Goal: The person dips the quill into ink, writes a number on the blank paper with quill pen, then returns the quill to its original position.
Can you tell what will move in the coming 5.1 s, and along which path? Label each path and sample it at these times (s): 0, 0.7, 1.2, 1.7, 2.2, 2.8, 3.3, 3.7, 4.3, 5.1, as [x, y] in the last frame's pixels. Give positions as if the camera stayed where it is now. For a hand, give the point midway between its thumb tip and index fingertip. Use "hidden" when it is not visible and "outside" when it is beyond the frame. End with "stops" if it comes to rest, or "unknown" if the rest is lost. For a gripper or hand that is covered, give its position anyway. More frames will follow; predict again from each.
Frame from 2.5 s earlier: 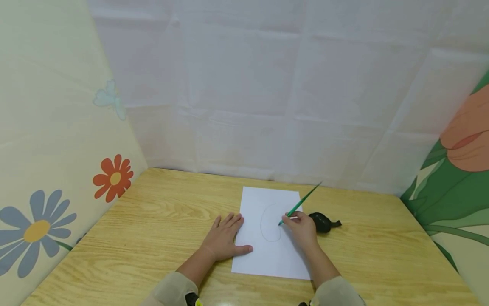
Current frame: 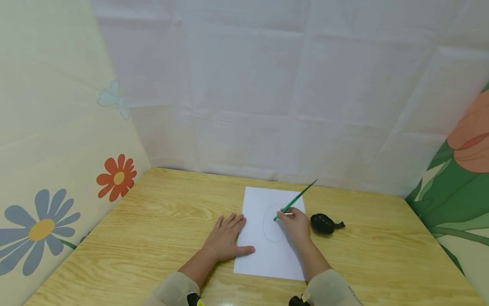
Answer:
green feather quill pen: [296, 200] [294, 199] [293, 199] [292, 201] [289, 201] [287, 201] [286, 202] [294, 200] [311, 200] [337, 202]
right hand: [272, 213] [270, 213] [268, 213] [267, 214] [264, 214] [262, 215] [261, 215] [265, 210] [282, 207] [304, 209]

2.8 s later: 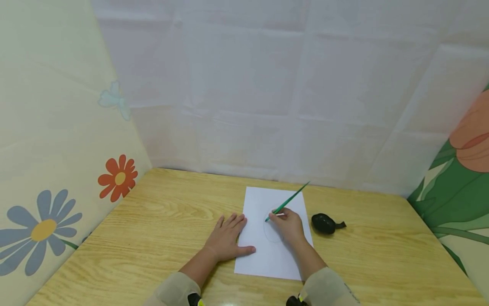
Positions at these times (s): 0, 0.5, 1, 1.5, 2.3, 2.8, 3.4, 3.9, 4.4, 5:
green feather quill pen: [287, 201] [287, 202] [295, 200] [312, 200] [338, 202] [357, 203] [359, 198] [356, 198] [352, 202] [339, 219]
right hand: [263, 215] [262, 215] [266, 210] [282, 207] [305, 209] [325, 211] [329, 212] [331, 213] stops

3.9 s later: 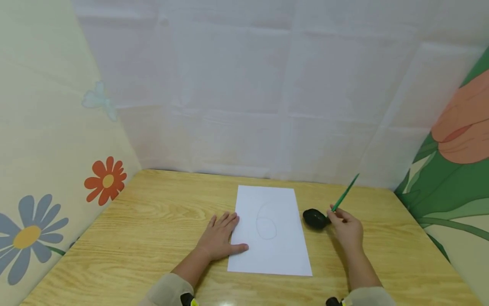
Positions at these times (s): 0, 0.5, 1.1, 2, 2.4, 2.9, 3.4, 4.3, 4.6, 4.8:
green feather quill pen: [345, 193] [342, 197] [329, 214] [332, 231] [333, 238] [337, 247] [338, 248] [340, 249] stops
right hand: [322, 208] [323, 209] [324, 209] [334, 208] [327, 210] [323, 220] stops

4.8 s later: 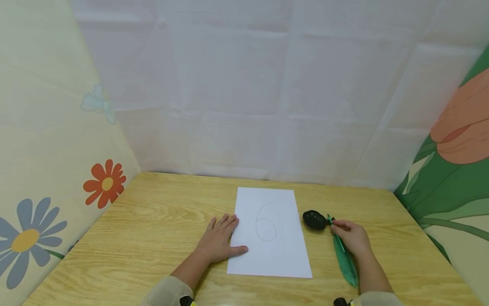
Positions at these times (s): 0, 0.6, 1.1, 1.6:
right hand: [324, 224] [324, 223] [333, 212] [299, 188]

